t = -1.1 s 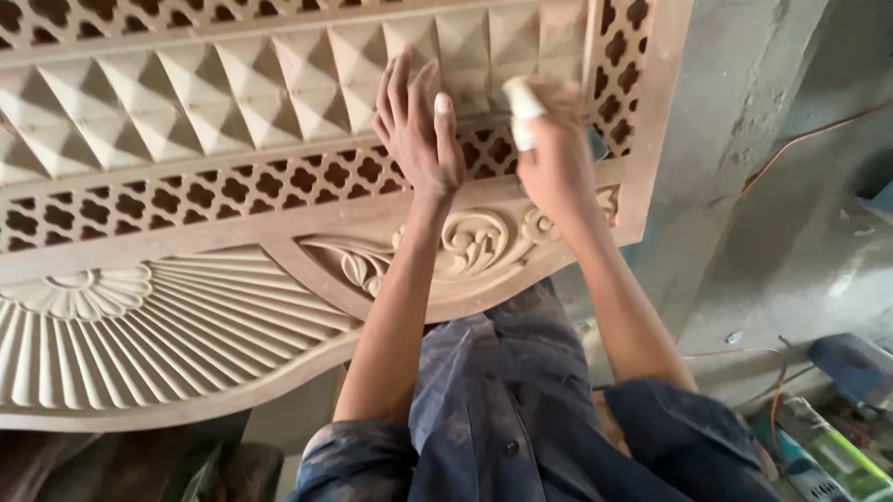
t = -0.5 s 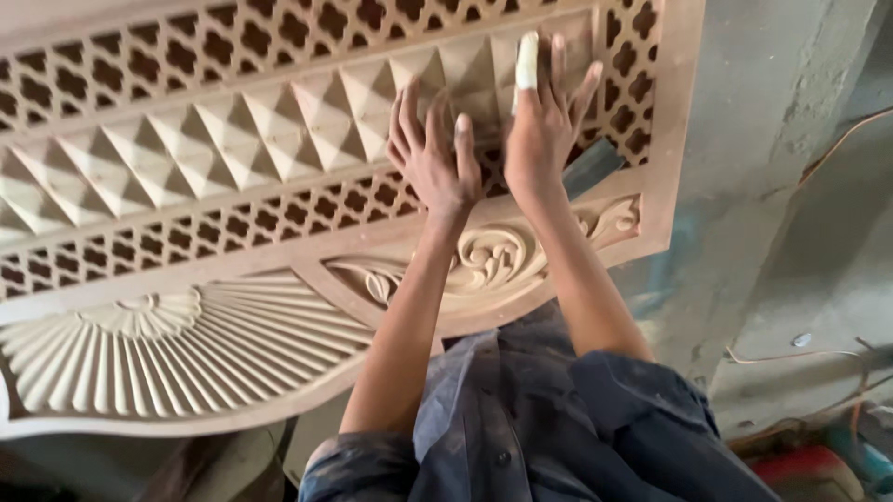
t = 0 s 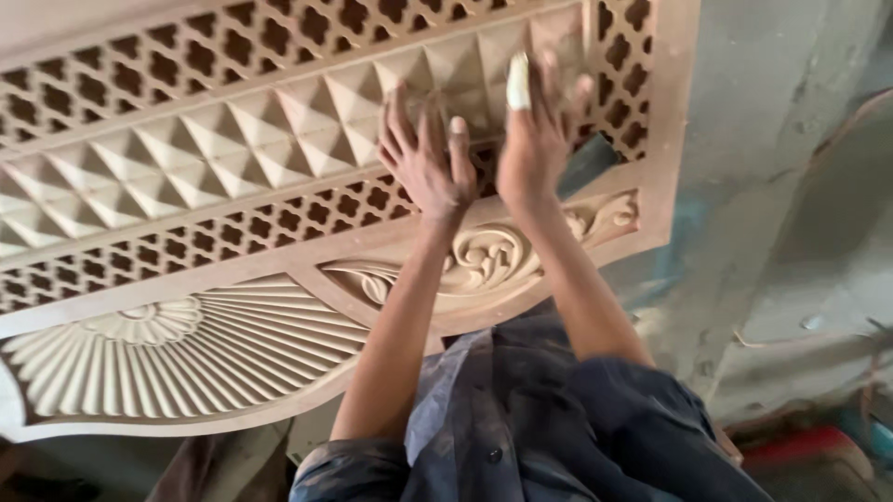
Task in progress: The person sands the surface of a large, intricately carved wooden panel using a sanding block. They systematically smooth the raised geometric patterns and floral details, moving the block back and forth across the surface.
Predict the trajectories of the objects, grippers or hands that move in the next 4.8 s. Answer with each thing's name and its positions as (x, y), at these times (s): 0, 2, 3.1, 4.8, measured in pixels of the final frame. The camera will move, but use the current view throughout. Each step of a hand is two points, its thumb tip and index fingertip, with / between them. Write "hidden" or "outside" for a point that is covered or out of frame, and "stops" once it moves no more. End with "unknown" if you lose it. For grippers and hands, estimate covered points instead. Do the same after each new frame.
small grey sanding block: (537, 77) (543, 92) (575, 92) (569, 91)
left hand: (455, 121)/(433, 91) (449, 128)/(424, 94) (469, 103)/(442, 86) (558, 141)/(519, 133)
right hand: (522, 84)/(517, 39) (538, 129)/(526, 85) (581, 98)/(546, 95) (572, 96)/(548, 93)

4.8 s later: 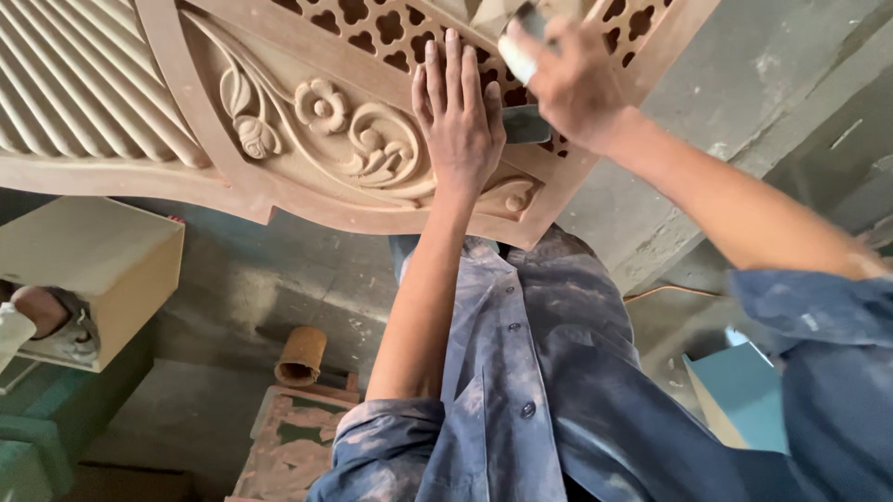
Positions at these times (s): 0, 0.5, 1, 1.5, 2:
right hand: (531, 29)/(515, 7) (522, 33)/(495, 21) unknown

